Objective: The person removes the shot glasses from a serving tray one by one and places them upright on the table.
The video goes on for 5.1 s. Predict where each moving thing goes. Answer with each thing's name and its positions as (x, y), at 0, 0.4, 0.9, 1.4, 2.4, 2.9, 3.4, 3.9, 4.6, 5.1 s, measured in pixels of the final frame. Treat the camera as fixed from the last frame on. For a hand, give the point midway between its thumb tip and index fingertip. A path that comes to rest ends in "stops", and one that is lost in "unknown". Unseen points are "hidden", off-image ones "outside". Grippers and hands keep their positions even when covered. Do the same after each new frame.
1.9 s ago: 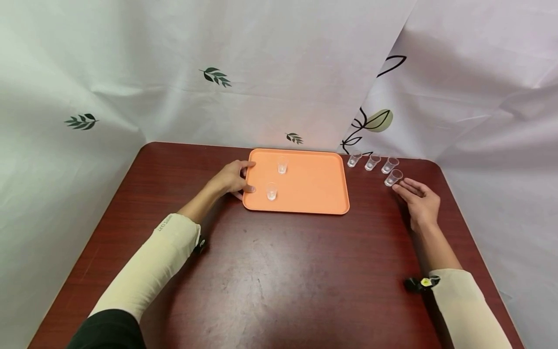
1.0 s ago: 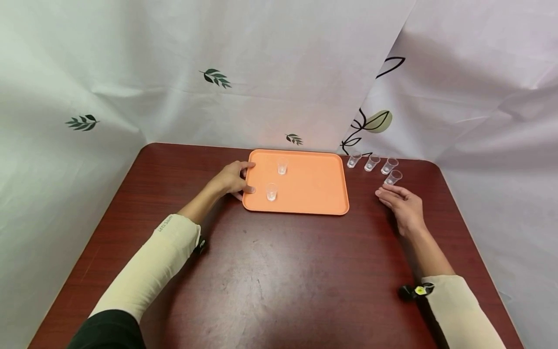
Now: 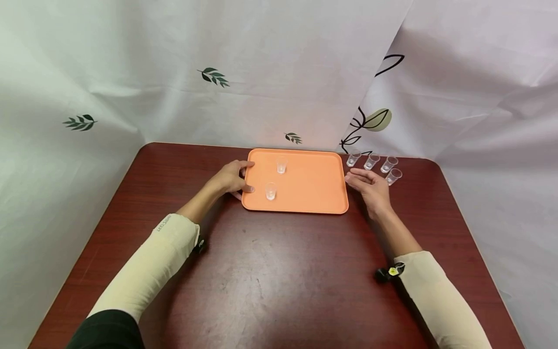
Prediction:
clear shot glass: (282, 167) (282, 167) (282, 167) (282, 167) (282, 167) (281, 167) (282, 167) (286, 172) (299, 176) (310, 178)
right hand: (346, 174) (336, 171) (322, 171) (304, 169) (280, 166) (276, 163) (276, 165) (280, 169) (293, 171) (306, 173)

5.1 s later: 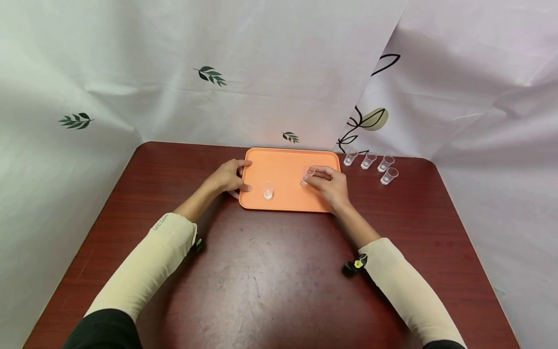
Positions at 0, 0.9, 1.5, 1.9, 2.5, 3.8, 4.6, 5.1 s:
clear shot glass: (307, 177) (327, 180) (344, 178) (356, 177) (366, 175) stops
right hand: (303, 172) (325, 176) (344, 174) (355, 172) (367, 170) (367, 183) (346, 178) (321, 181)

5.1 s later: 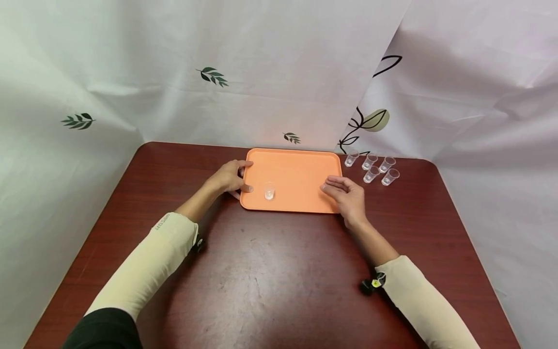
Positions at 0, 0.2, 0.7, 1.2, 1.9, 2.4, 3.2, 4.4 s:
clear shot glass: (269, 192) (269, 192) (269, 192) (269, 192) (270, 190) (281, 188) (327, 174) (352, 172)
right hand: (322, 182) (310, 186) (288, 188) (271, 190) (263, 189) (274, 187) (323, 170) (351, 166)

